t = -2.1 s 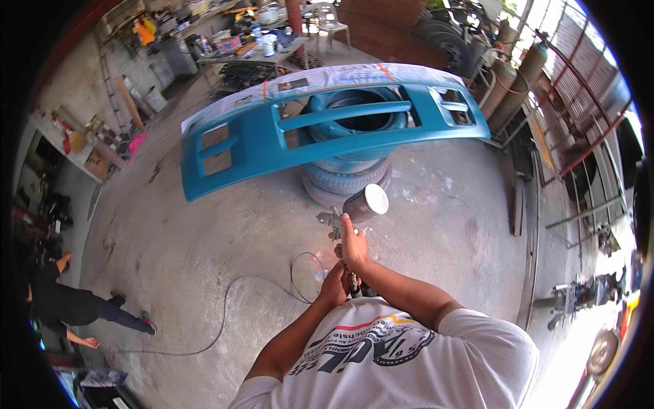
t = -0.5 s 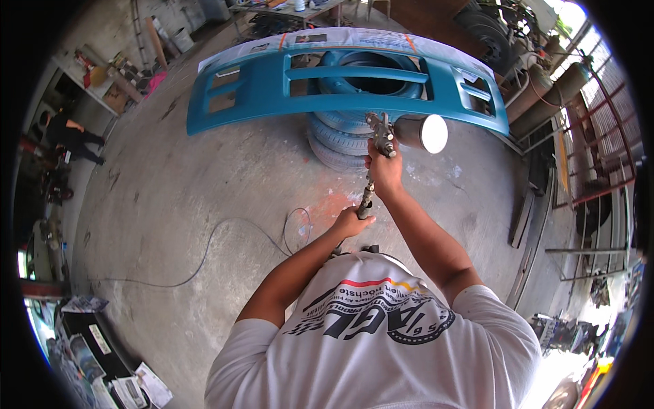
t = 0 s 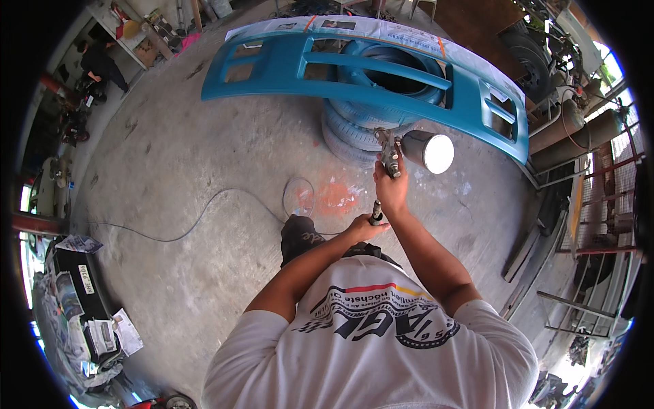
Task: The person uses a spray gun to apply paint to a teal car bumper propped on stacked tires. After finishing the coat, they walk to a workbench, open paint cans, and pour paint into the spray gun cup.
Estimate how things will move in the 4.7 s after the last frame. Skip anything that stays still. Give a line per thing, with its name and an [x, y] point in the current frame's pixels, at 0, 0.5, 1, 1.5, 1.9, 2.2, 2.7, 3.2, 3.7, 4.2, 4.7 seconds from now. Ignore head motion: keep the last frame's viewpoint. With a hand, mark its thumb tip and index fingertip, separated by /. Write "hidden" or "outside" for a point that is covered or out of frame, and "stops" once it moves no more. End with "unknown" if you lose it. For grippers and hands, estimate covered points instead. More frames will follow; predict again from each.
metal spray gun with paint cup: [396, 153] [420, 153] [415, 152] [404, 167] [411, 188] [406, 197] [395, 185] [377, 188] [389, 205] [387, 203] [370, 174]
long blue air hose: [283, 220] [294, 214] [280, 195] [281, 200] [288, 217] [288, 217] [286, 220] [282, 217] [279, 216] [282, 219] [249, 209]
left hand: [388, 227]/[380, 227] [389, 211]/[378, 213] [392, 205]/[382, 207] [377, 231]/[376, 225] [291, 238]/[283, 236] [288, 274]/[283, 270] [293, 236]/[291, 235] [284, 237]/[283, 233] [284, 228]/[282, 227] [291, 237]/[289, 233] [298, 214]/[298, 214]
right hand: [379, 162]/[389, 144] [403, 156]/[409, 151] [390, 159]/[414, 147] [388, 167]/[390, 167] [390, 193]/[393, 191] [391, 197]/[388, 205] [381, 185]/[380, 192] [359, 189]/[367, 190] [369, 202]/[381, 202] [368, 204]/[376, 203] [352, 185]/[353, 178]

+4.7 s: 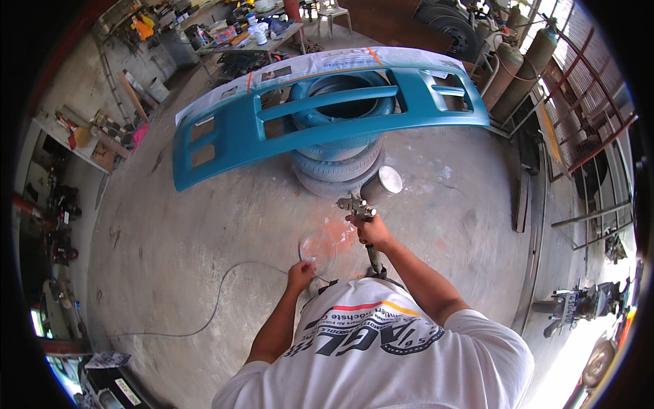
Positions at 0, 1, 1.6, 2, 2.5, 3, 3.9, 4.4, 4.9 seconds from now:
metal spray gun with paint cup: [365, 204] [360, 216] [377, 172] [381, 182] [391, 198] [391, 201] [364, 216] [362, 218] [359, 224]
left hand: [313, 265]/[313, 265] [359, 227]/[355, 208] [373, 224]/[373, 221] [376, 230]/[383, 234] [374, 229]/[380, 237] [376, 232]/[382, 240] [352, 217]/[357, 213] [353, 228]/[359, 214] [350, 229]/[358, 225]
right hand: [353, 221]/[351, 215] [351, 239]/[348, 238] [388, 158]/[358, 171] [389, 173]/[366, 183] [402, 185]/[386, 193] [402, 187]/[386, 198] [352, 234]/[353, 239] [349, 237]/[351, 239] [346, 243]/[349, 246]

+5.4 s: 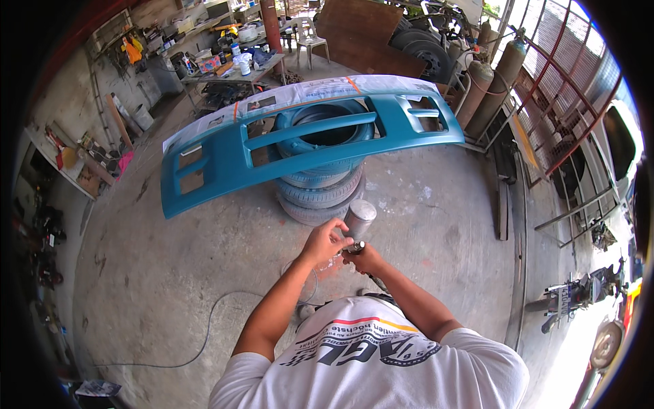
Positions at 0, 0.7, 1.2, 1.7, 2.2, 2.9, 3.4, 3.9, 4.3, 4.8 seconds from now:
metal spray gun with paint cup: [355, 238] [360, 222] [362, 226] [349, 228] [349, 225] [327, 231] [302, 237] [279, 219] [203, 260] [177, 261]
long blue air hose: [255, 294] [280, 303] [268, 311] [258, 327] [259, 330] [251, 336] [244, 321] [308, 297] [250, 310] [228, 311]
left hand: [349, 236]/[343, 231] [355, 266]/[362, 264] [363, 267]/[370, 266] [355, 266]/[361, 265] [355, 268]/[360, 266] [338, 272]/[344, 269] [308, 278]/[313, 279] [306, 309]/[309, 311] [246, 320]/[249, 325] [222, 315]/[225, 319]
right hand: [343, 254]/[346, 258] [351, 225]/[348, 230] [348, 237]/[353, 236] [334, 236]/[337, 234] [336, 234]/[337, 231] [314, 236]/[316, 234] [290, 243]/[295, 242] [266, 230]/[274, 212] [202, 274]/[205, 270] [178, 275]/[181, 272]

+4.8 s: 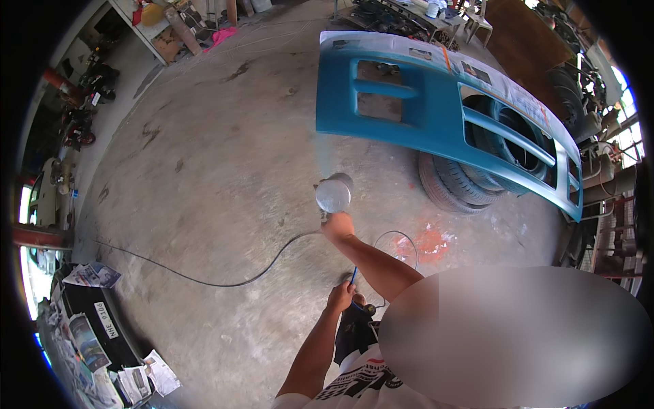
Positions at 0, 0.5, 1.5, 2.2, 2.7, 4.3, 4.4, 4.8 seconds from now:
metal spray gun with paint cup: [328, 200] [436, 224] [572, 255] [598, 253] [597, 232] [370, 93] [370, 90] [453, 97]
long blue air hose: [354, 276] [410, 285] [522, 301] [529, 297] [513, 298] [379, 267] [377, 267] [407, 263]
left hand: [354, 285]/[352, 288] [403, 293]/[399, 289] [510, 310]/[507, 304] [502, 299]/[495, 295] [472, 311]/[463, 308] [403, 355]/[406, 358] [403, 355]/[406, 358] [390, 353]/[390, 355]
right hand: [325, 221]/[328, 217] [428, 231]/[431, 224] [567, 255]/[571, 251] [595, 250]/[596, 250] [596, 227]/[591, 234] [354, 89]/[358, 103] [353, 88]/[356, 101] [439, 89]/[440, 105]

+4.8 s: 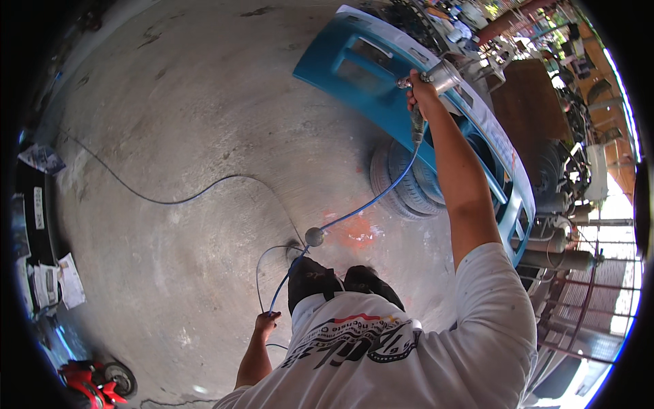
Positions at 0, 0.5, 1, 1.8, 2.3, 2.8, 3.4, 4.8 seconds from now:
metal spray gun with paint cup: [423, 82] [514, 187] [536, 250] [546, 287] [544, 252] [530, 207] [480, 122] [472, 108]
long blue air hose: [325, 227] [377, 260] [418, 282] [457, 295] [442, 284] [408, 261] [363, 228] [366, 226]
left hand: [281, 312]/[281, 315] [292, 295]/[287, 295] [319, 281]/[312, 282] [363, 289]/[362, 288] [330, 298]/[322, 302] [265, 299]/[259, 310] [243, 327]/[258, 332] [241, 330]/[257, 341]
right hand: [412, 70]/[408, 84] [511, 175]/[503, 183] [532, 246]/[528, 248] [541, 278]/[539, 283] [544, 245]/[537, 249] [527, 199]/[520, 206] [472, 115]/[467, 125] [461, 103]/[459, 111]

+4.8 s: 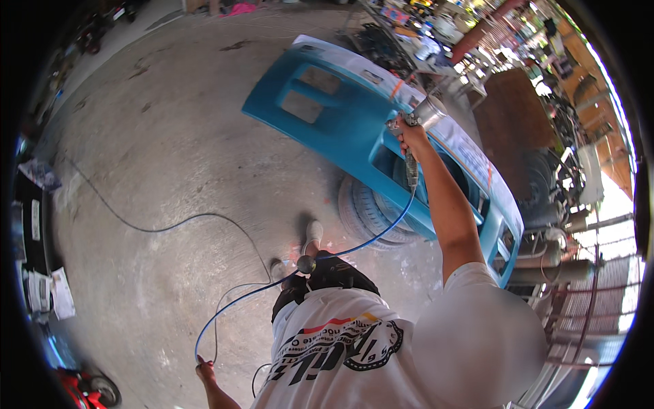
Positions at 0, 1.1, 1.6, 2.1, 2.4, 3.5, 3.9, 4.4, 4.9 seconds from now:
metal spray gun with paint cup: [412, 122] [528, 267] [542, 286] [529, 257] [514, 224] [332, 58] [313, 46] [416, 101] [500, 190]
long blue air hose: [321, 258] [428, 310] [468, 316] [441, 304] [405, 292] [268, 235] [235, 201] [312, 246] [368, 277]
left hand: [196, 350]/[212, 363] [295, 315]/[286, 317] [370, 302]/[357, 306] [291, 298]/[296, 300] [205, 327]/[218, 319] outside/[181, 404] [173, 408]/[173, 389] [132, 368]/[136, 347] [139, 318]/[152, 302]
right hand: [397, 118]/[397, 127] [521, 264]/[518, 266] [534, 281]/[532, 285] [526, 251]/[521, 255] [511, 217]/[503, 221] [318, 57]/[318, 66] [303, 41]/[302, 49] [404, 94]/[402, 102] [492, 181]/[487, 188]

